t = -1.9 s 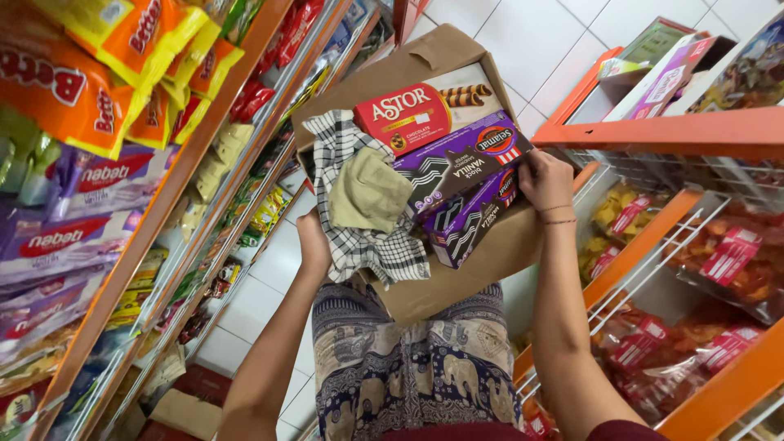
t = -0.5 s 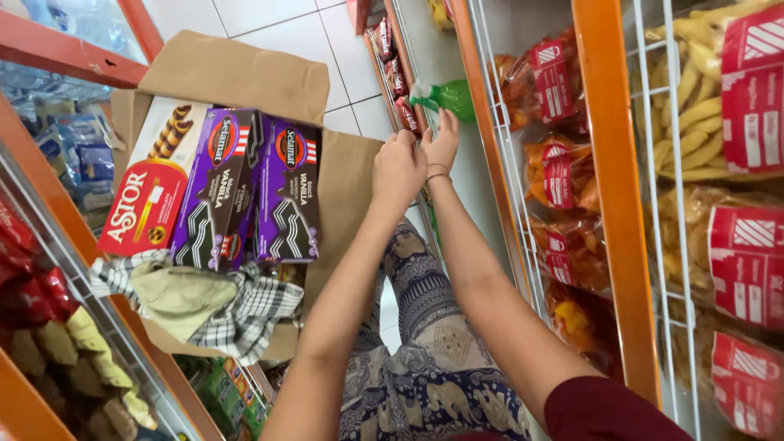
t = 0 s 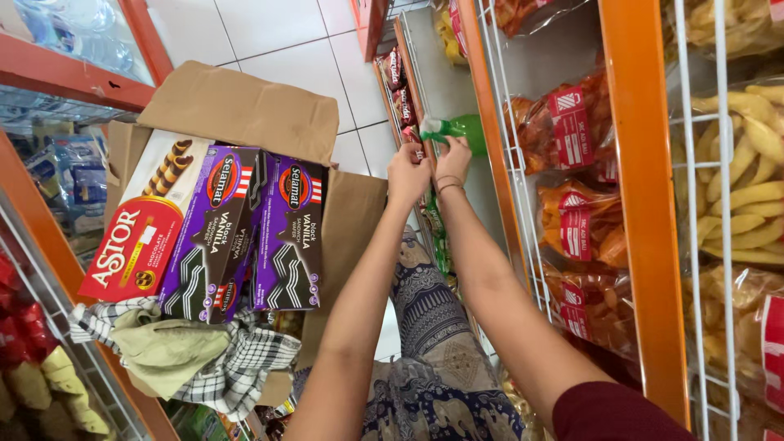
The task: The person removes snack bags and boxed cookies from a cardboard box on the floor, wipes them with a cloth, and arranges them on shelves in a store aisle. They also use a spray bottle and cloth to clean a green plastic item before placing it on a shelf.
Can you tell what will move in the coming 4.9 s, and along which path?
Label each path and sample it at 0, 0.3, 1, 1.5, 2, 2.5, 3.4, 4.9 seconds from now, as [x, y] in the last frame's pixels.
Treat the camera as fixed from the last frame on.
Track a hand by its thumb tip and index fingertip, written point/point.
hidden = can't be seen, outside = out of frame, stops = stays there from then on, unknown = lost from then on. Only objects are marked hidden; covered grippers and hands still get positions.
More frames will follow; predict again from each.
open cardboard box of cookies: [220, 233] [220, 233] [220, 233] [243, 249] [250, 231] [233, 163] [223, 51] [125, 60]
green spray bottle: [459, 131] [449, 140] [171, 426] [185, 409] [228, 358] [180, 288] [76, 90] outside
pale green cloth: [169, 352] [169, 352] [169, 352] [181, 322] [200, 296] [169, 206] [129, 13] outside
left hand: [424, 159]/[418, 148] [416, 159]/[400, 126] [220, 410]/[154, 417] [106, 411]/[126, 389] [155, 363]/[187, 345] [94, 260]/[134, 251] outside/[62, 21] outside
right hand: [443, 142]/[444, 134] [457, 151]/[460, 142] [322, 233]/[300, 203] [221, 161]/[195, 138] [232, 130]/[239, 124] [271, 47]/[279, 46] [347, 10]/[353, 5] outside

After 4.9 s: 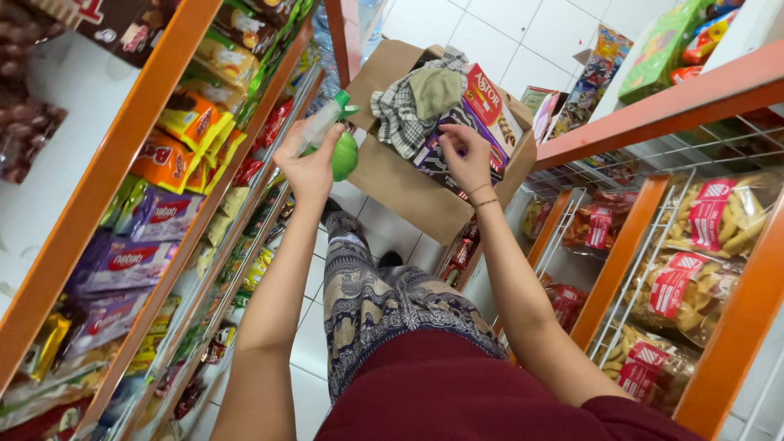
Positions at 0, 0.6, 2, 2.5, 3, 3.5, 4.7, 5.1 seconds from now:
green spray bottle: [336, 145] [177, 239] hidden hidden hidden hidden outside outside
left hand: [337, 127]/[325, 121] [110, 232]/[48, 228] unknown
right hand: [443, 137]/[442, 127] [226, 266]/[184, 185] unknown

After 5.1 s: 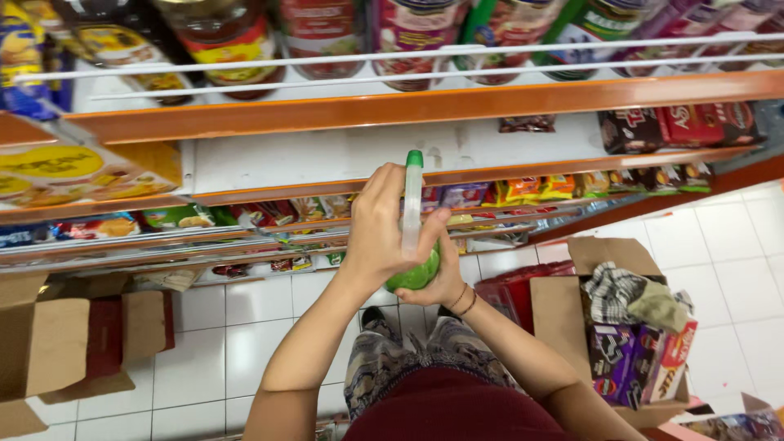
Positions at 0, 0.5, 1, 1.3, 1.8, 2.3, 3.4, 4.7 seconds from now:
green spray bottle: [414, 255] [585, 242] [718, 228] [752, 226] [638, 262] [570, 267] [307, 279] [480, 257]
left hand: [446, 212]/[417, 186] [657, 205]/[636, 168] outside outside [716, 225]/[689, 207] [616, 224]/[596, 205] [287, 232]/[272, 233] [526, 214]/[507, 198]
right hand: [399, 291]/[418, 220] [545, 272]/[571, 215] [663, 247]/[715, 200] [699, 240]/[745, 205] [604, 281]/[639, 250] [546, 291]/[563, 250] [321, 310]/[313, 253] [458, 278]/[489, 242]

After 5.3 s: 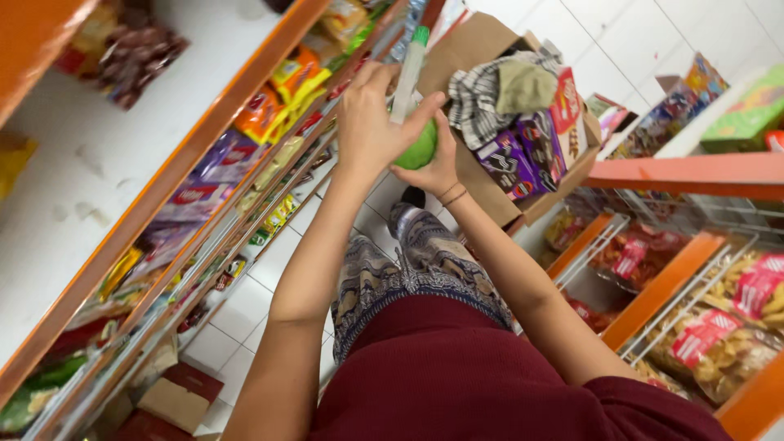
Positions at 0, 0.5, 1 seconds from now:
green spray bottle: [414, 137] [533, 118] [529, 103]
pale green cloth: [524, 86] [524, 86] [572, 103]
left hand: [434, 97]/[405, 73] [546, 98]/[531, 96] [549, 87]/[536, 78]
right hand: [392, 164]/[431, 104] [532, 98]/[569, 89] [612, 109]/[612, 104]

